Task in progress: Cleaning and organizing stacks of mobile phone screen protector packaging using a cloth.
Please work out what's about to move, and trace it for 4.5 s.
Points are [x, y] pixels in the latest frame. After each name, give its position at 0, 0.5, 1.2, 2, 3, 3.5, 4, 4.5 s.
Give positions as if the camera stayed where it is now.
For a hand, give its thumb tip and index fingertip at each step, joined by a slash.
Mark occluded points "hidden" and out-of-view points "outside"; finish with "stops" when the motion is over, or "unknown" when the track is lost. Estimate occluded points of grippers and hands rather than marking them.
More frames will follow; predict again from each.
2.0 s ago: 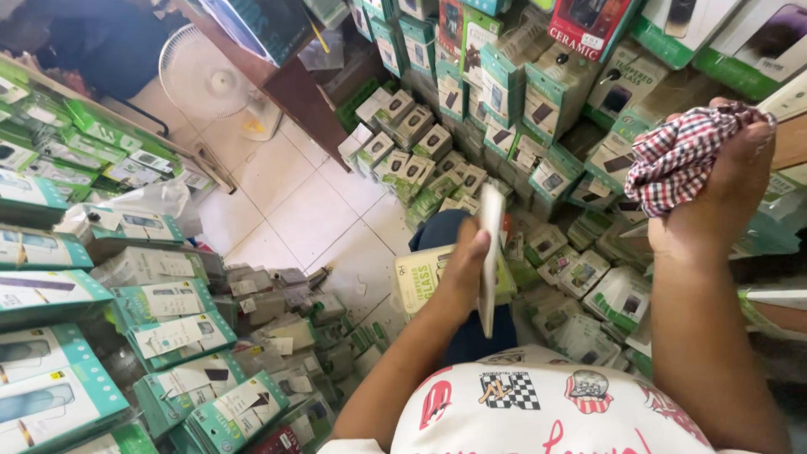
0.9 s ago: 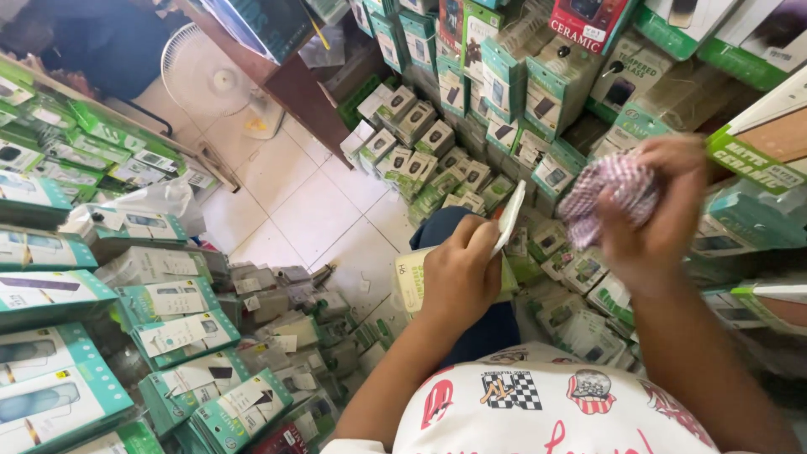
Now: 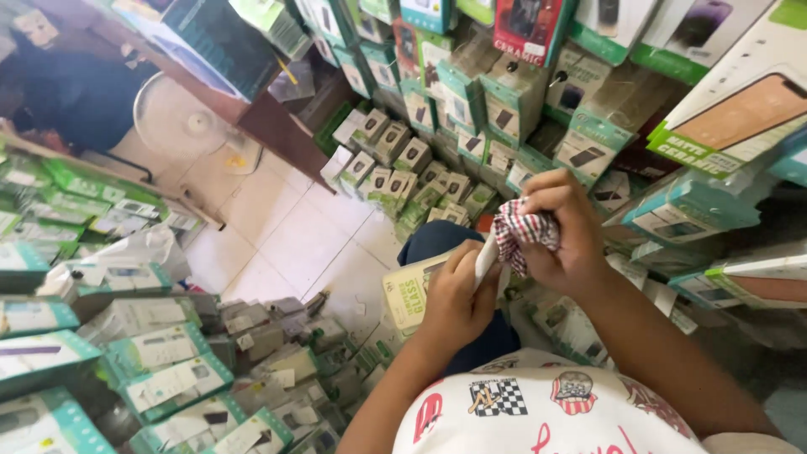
red and white checkered cloth: [523, 232] [549, 193] [563, 236] [531, 229] [507, 205] outside outside [574, 271]
green and white tempered glass package: [487, 256] [505, 240] [508, 261] [486, 238] [458, 194] outside outside hidden
left hand: [503, 262]/[501, 271] [504, 262]/[495, 267] [500, 268]/[482, 222] [487, 254]/[496, 220] [432, 186]/[431, 170] outside outside outside
right hand: [518, 240]/[526, 218] [541, 191]/[558, 178] [540, 254]/[538, 204] [512, 220]/[523, 199] [480, 212]/[483, 167] outside outside [557, 269]/[566, 251]

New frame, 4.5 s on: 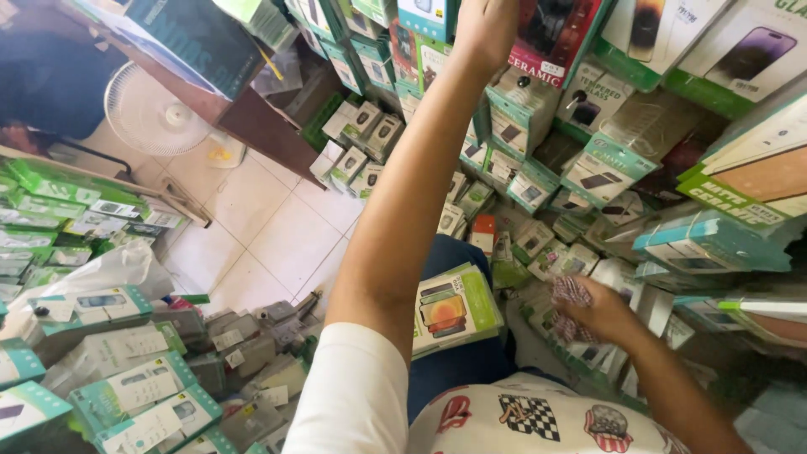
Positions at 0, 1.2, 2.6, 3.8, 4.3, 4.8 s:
red and white checkered cloth: [571, 306] [605, 354] [652, 365] [622, 326] [572, 329] [588, 330]
left hand: outside outside [325, 322]/[335, 307] [373, 318]/[368, 294] [439, 356]/[426, 309] [432, 355]/[426, 305]
right hand: [554, 307]/[561, 283] [594, 337]/[593, 330] [639, 360]/[643, 344] [610, 331]/[608, 314] [561, 335]/[564, 309] [571, 324]/[571, 300]

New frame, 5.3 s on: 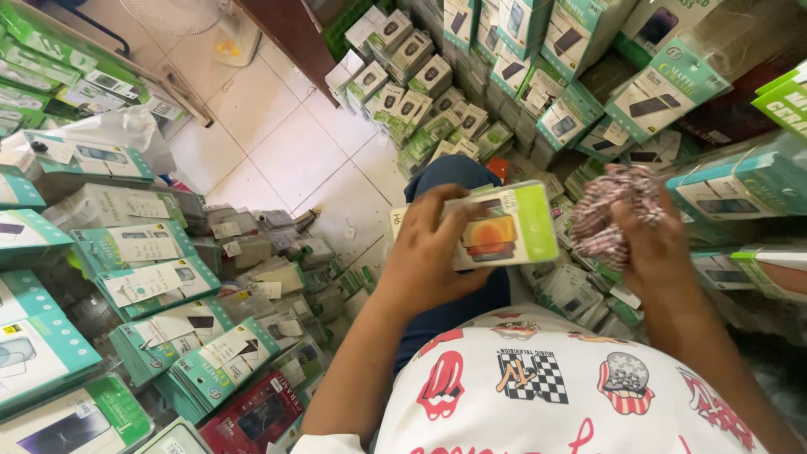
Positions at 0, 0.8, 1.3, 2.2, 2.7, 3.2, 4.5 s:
red and white checkered cloth: [613, 214] [520, 197] [521, 223] [548, 165] [603, 166] [524, 179] [613, 91]
green and white tempered glass package: [485, 231] [511, 159] [497, 144] [524, 191] [534, 185] [496, 169] [549, 170]
left hand: [484, 263]/[482, 208] [466, 158]/[516, 158] [463, 142]/[520, 132] [494, 169]/[549, 174] [500, 184]/[507, 143] [484, 198]/[480, 157] [527, 173]/[542, 186]
right hand: [609, 212]/[608, 174] [507, 231]/[524, 190] [513, 221]/[528, 196] [536, 140]/[567, 114] [570, 182]/[608, 131] [505, 189]/[511, 158] [646, 44]/[620, 69]

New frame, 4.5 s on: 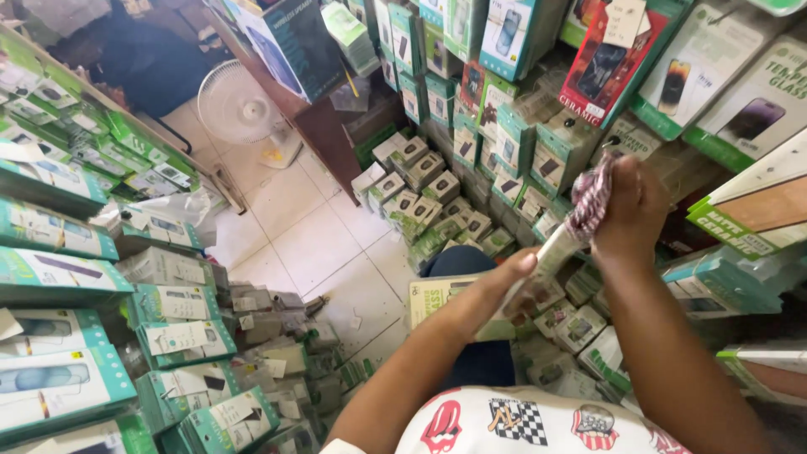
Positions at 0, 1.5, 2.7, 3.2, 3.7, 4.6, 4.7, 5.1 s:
red and white checkered cloth: [589, 198] [517, 240] [555, 207] [527, 220] [611, 71] [553, 214] [553, 255] [587, 294]
green and white tempered glass package: [549, 259] [495, 273] [494, 256] [475, 225] [558, 71] [567, 30] [576, 23] outside
left hand: [528, 254]/[542, 267] [505, 266]/[495, 271] [490, 256]/[489, 221] [468, 214]/[450, 197] [544, 70]/[523, 35] [555, 33]/outside [564, 26]/outside outside
right hand: [608, 169]/[593, 184] [523, 216]/[533, 214] [532, 206]/[548, 189] [491, 244]/[508, 195] [590, 75]/[606, 53] [550, 195]/[549, 195] [552, 236]/[552, 232] [588, 278]/[575, 284]

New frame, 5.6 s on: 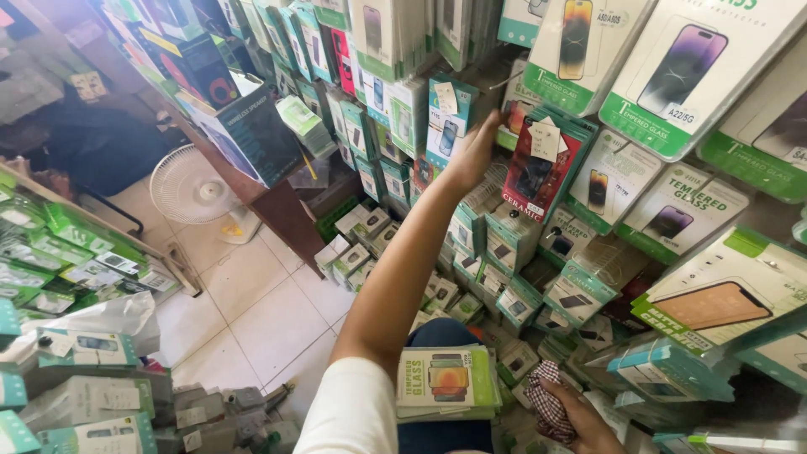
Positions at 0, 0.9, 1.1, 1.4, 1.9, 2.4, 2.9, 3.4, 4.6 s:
red and white checkered cloth: [551, 400] [524, 405] [523, 405] [532, 390] [471, 383] [408, 414] [469, 361] [459, 387] [435, 362]
green and white tempered glass package: [446, 377] [424, 405] [419, 409] [419, 399] [430, 327] [422, 329] [480, 362] [473, 355] [417, 350]
left hand: [492, 122]/[503, 123] [410, 446]/[408, 389] outside/[404, 393] [407, 450]/[399, 381] [395, 374]/[395, 327] [369, 343]/[418, 335] [424, 367]/[452, 340] [426, 377]/[446, 332] [391, 341]/[426, 355]
right hand: [548, 380]/[537, 381] [518, 388]/[510, 390] [521, 391]/[514, 391] [531, 372]/[521, 369] [439, 397]/[450, 364] [410, 420]/[413, 392] [451, 381]/[461, 356] [447, 384]/[458, 362] [419, 380]/[431, 352]

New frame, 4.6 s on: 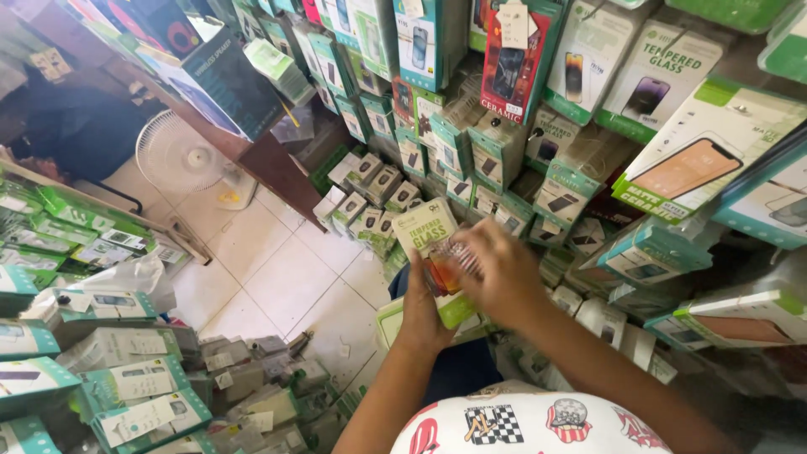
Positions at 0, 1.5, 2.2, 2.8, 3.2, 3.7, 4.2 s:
red and white checkered cloth: [459, 257] [506, 227] [525, 230] [600, 197] [493, 239] [479, 253] [510, 216]
green and white tempered glass package: [438, 261] [492, 289] [496, 302] [447, 290] [482, 306] [480, 316] [479, 278]
left hand: [413, 244]/[449, 254] [480, 322]/[487, 257] [478, 336]/[498, 273] [442, 257]/[460, 271] [501, 297]/[486, 288] [496, 304]/[482, 288] [480, 292]/[470, 280]
right hand: [445, 275]/[454, 249] [510, 214]/[509, 229] [539, 221]/[526, 219] [636, 171]/[613, 191] [481, 243]/[492, 235] [479, 249]/[488, 238] [505, 217]/[514, 216]

